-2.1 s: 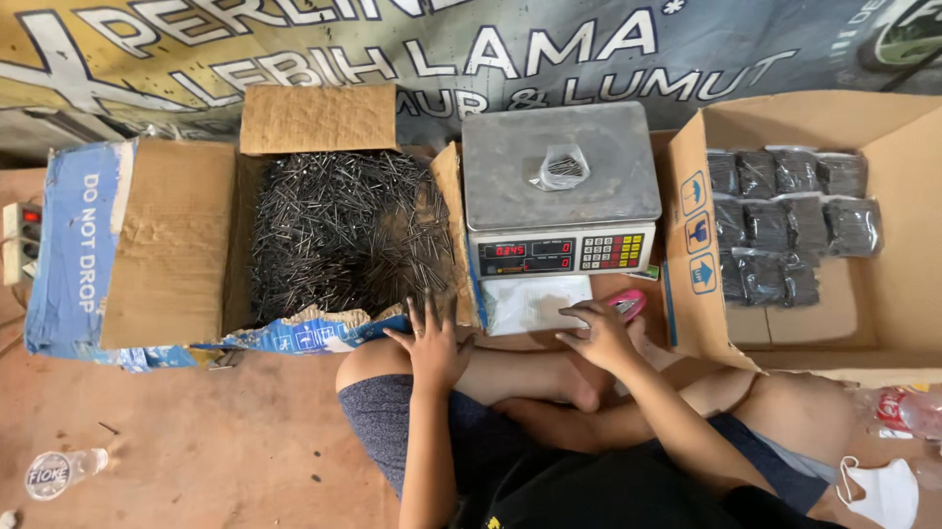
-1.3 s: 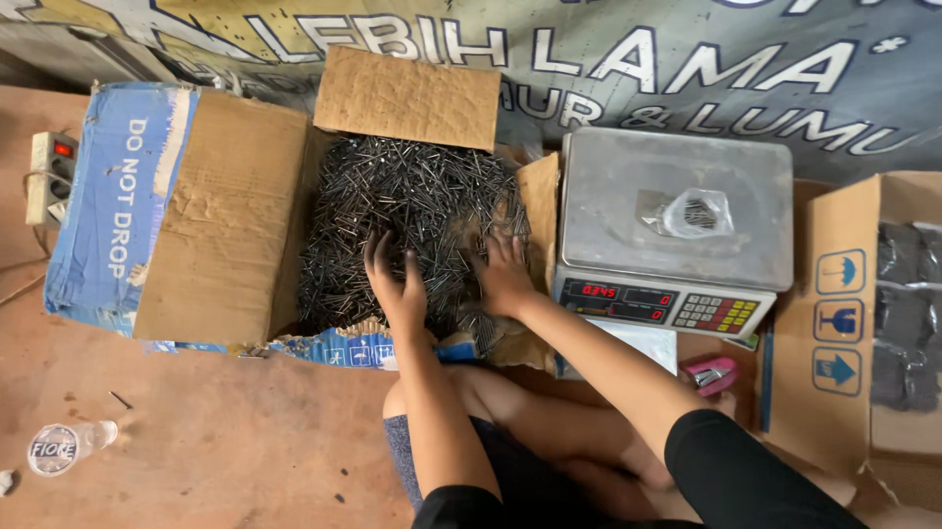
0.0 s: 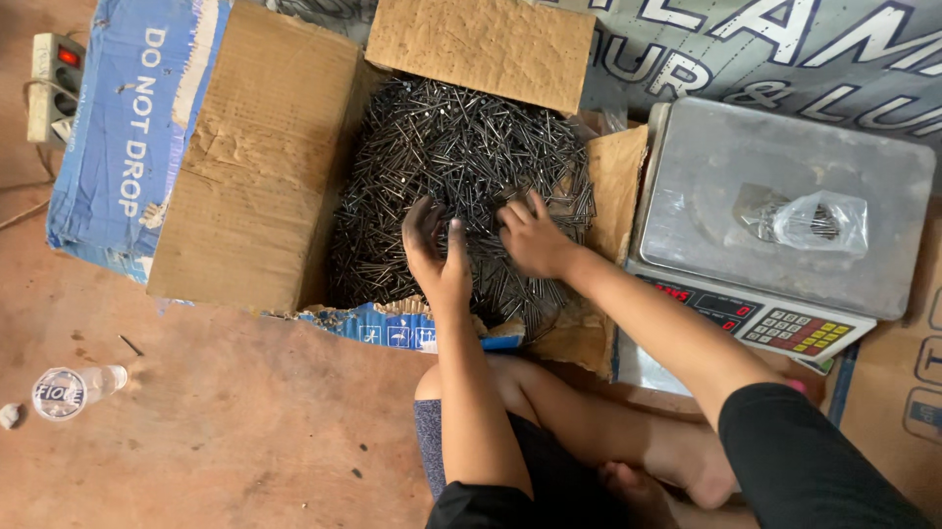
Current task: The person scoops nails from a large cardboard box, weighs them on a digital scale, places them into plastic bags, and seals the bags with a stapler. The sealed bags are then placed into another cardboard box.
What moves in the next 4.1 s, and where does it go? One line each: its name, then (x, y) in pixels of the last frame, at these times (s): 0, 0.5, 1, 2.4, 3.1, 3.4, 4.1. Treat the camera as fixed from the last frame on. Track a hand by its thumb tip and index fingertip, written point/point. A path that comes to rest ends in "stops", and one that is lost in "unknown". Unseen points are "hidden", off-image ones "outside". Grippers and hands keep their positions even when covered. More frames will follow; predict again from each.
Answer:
left hand: (459, 228)/(430, 207) (471, 227)/(443, 205) (470, 226)/(442, 204) outside/(459, 527) outside (450, 427)/(433, 395) (564, 304)/(521, 256)
right hand: (502, 250)/(503, 241) (566, 305)/(542, 248) (555, 309)/(537, 256) (550, 299)/(525, 268) (551, 298)/(526, 267) (542, 295)/(530, 276) (546, 285)/(537, 264)

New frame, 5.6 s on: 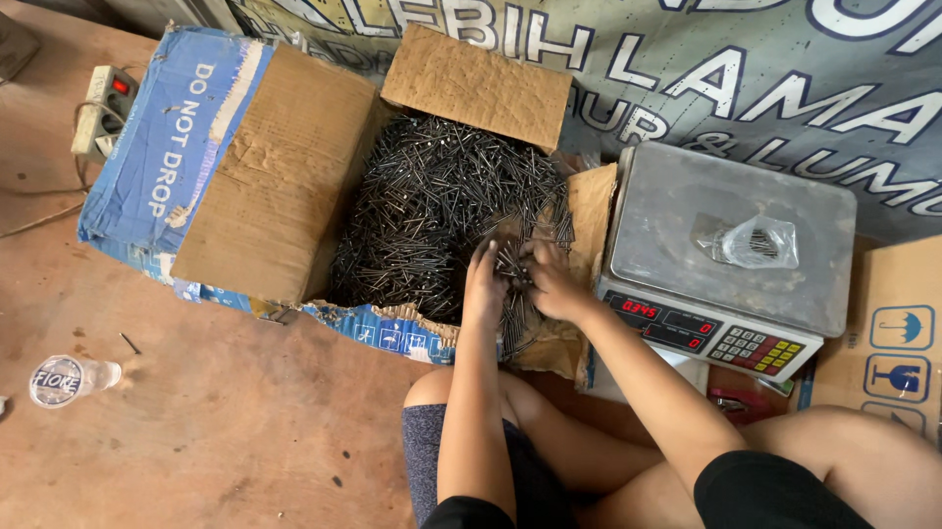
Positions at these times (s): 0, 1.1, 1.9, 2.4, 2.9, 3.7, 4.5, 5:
bunch of dark nails: (511, 263) (519, 259) (530, 259) (532, 253) (520, 257) (522, 260) (520, 265) (526, 256)
left hand: (499, 238)/(494, 229) (523, 259)/(536, 242) (540, 265)/(548, 233) (534, 253)/(525, 252) (541, 264)/(524, 233) (513, 247)/(533, 241) (497, 240)/(503, 222) (520, 242)/(497, 201)
right hand: (521, 295)/(518, 282) (528, 283)/(525, 271) (521, 271)/(505, 267) (511, 262)/(514, 249) (514, 275)/(510, 253) (500, 279)/(504, 259) (507, 282)/(514, 273) (511, 280)/(514, 243)

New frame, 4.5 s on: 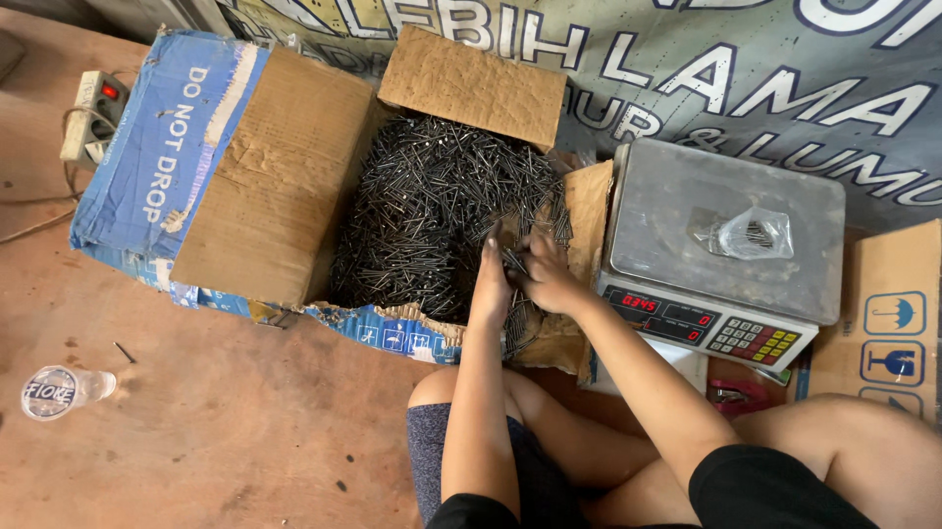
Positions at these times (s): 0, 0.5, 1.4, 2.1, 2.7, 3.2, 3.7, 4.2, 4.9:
bunch of dark nails: (517, 263) (522, 254) (541, 275) (541, 277) (598, 294) (792, 236) (761, 223) (757, 222) (775, 228)
left hand: (493, 238)/(498, 220) (517, 239)/(493, 199) (568, 304)/(548, 239) (571, 307)/(567, 253) (625, 335)/(611, 269) (732, 329)/(745, 235) (739, 242)/(759, 239) (736, 230)/(749, 236) (728, 232)/(744, 234)
right hand: (503, 280)/(510, 272) (507, 278)/(510, 242) (517, 263)/(517, 267) (517, 284)/(519, 285) (577, 307)/(570, 310) (755, 240)/(748, 244) (754, 236)/(749, 217) (755, 244)/(768, 221) (769, 242)/(770, 239)

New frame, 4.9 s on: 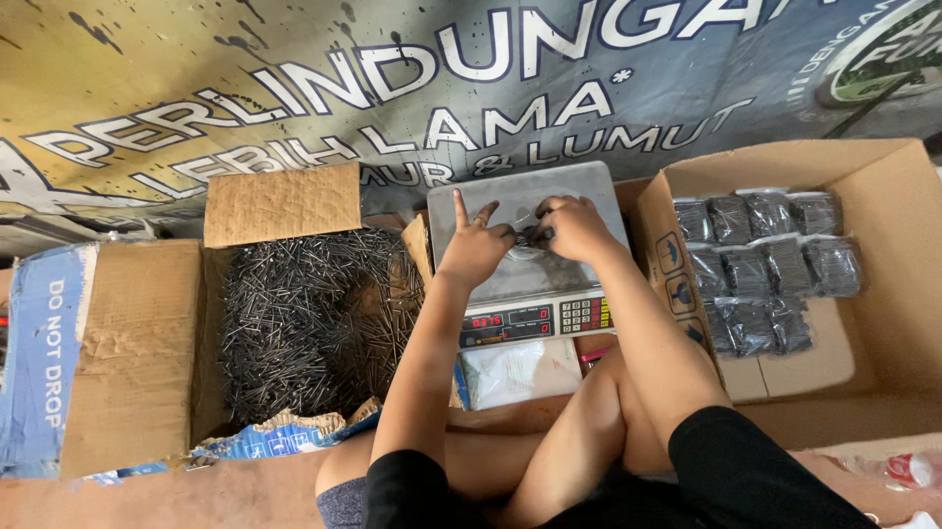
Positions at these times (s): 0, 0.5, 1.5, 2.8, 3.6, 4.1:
right hand: (530, 249)/(535, 244) (534, 253)/(532, 234) (536, 255)/(534, 248) (532, 259)/(529, 247) (545, 261)/(551, 243) (542, 254)/(542, 238)

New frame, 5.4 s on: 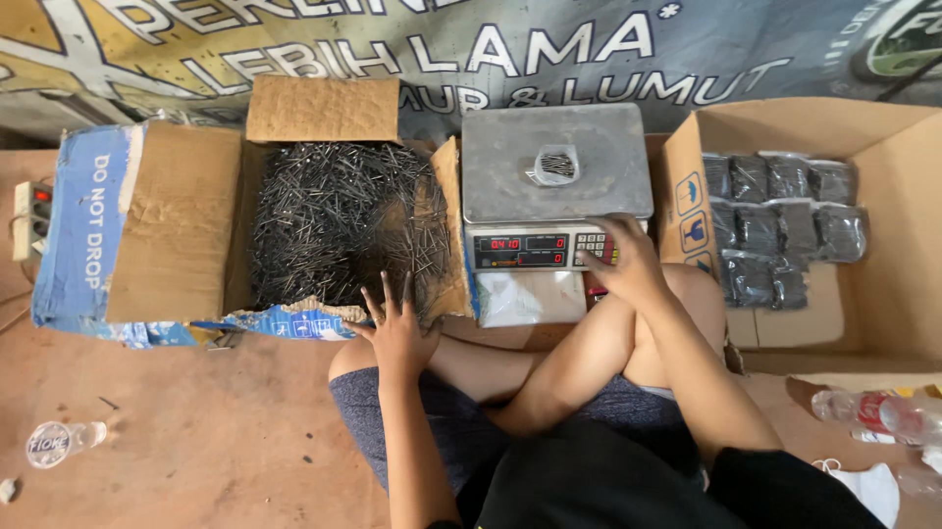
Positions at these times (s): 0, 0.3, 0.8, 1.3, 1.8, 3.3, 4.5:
left hand: (443, 335)/(410, 286) (397, 306)/(351, 263) (340, 257)/(291, 240) (352, 250)/(300, 232) (355, 250)/(307, 233) (358, 247)/(310, 227) (368, 252)/(335, 231)
right hand: (578, 262)/(588, 226) (454, 294)/(454, 256) (421, 321)/(391, 272) (427, 285)/(396, 263) (384, 271)/(401, 228) (432, 271)/(422, 233) (426, 264)/(425, 256)

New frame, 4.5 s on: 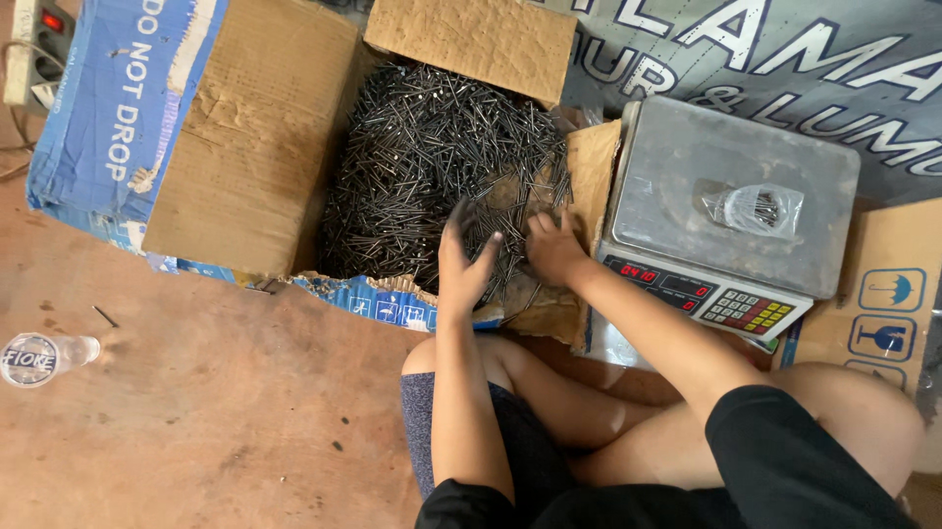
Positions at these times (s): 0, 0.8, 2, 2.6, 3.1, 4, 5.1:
left hand: (505, 244)/(467, 202) (491, 230)/(488, 223) (494, 234)/(494, 224) (501, 242)/(504, 222) (484, 222)/(493, 215) (517, 225)/(492, 207) (520, 228)/(511, 232)
right hand: (534, 259)/(534, 249) (527, 271)/(543, 254) (513, 232)/(518, 234) (496, 242)/(505, 219) (494, 269)/(501, 256) (510, 251)/(515, 256) (505, 260)/(493, 238)

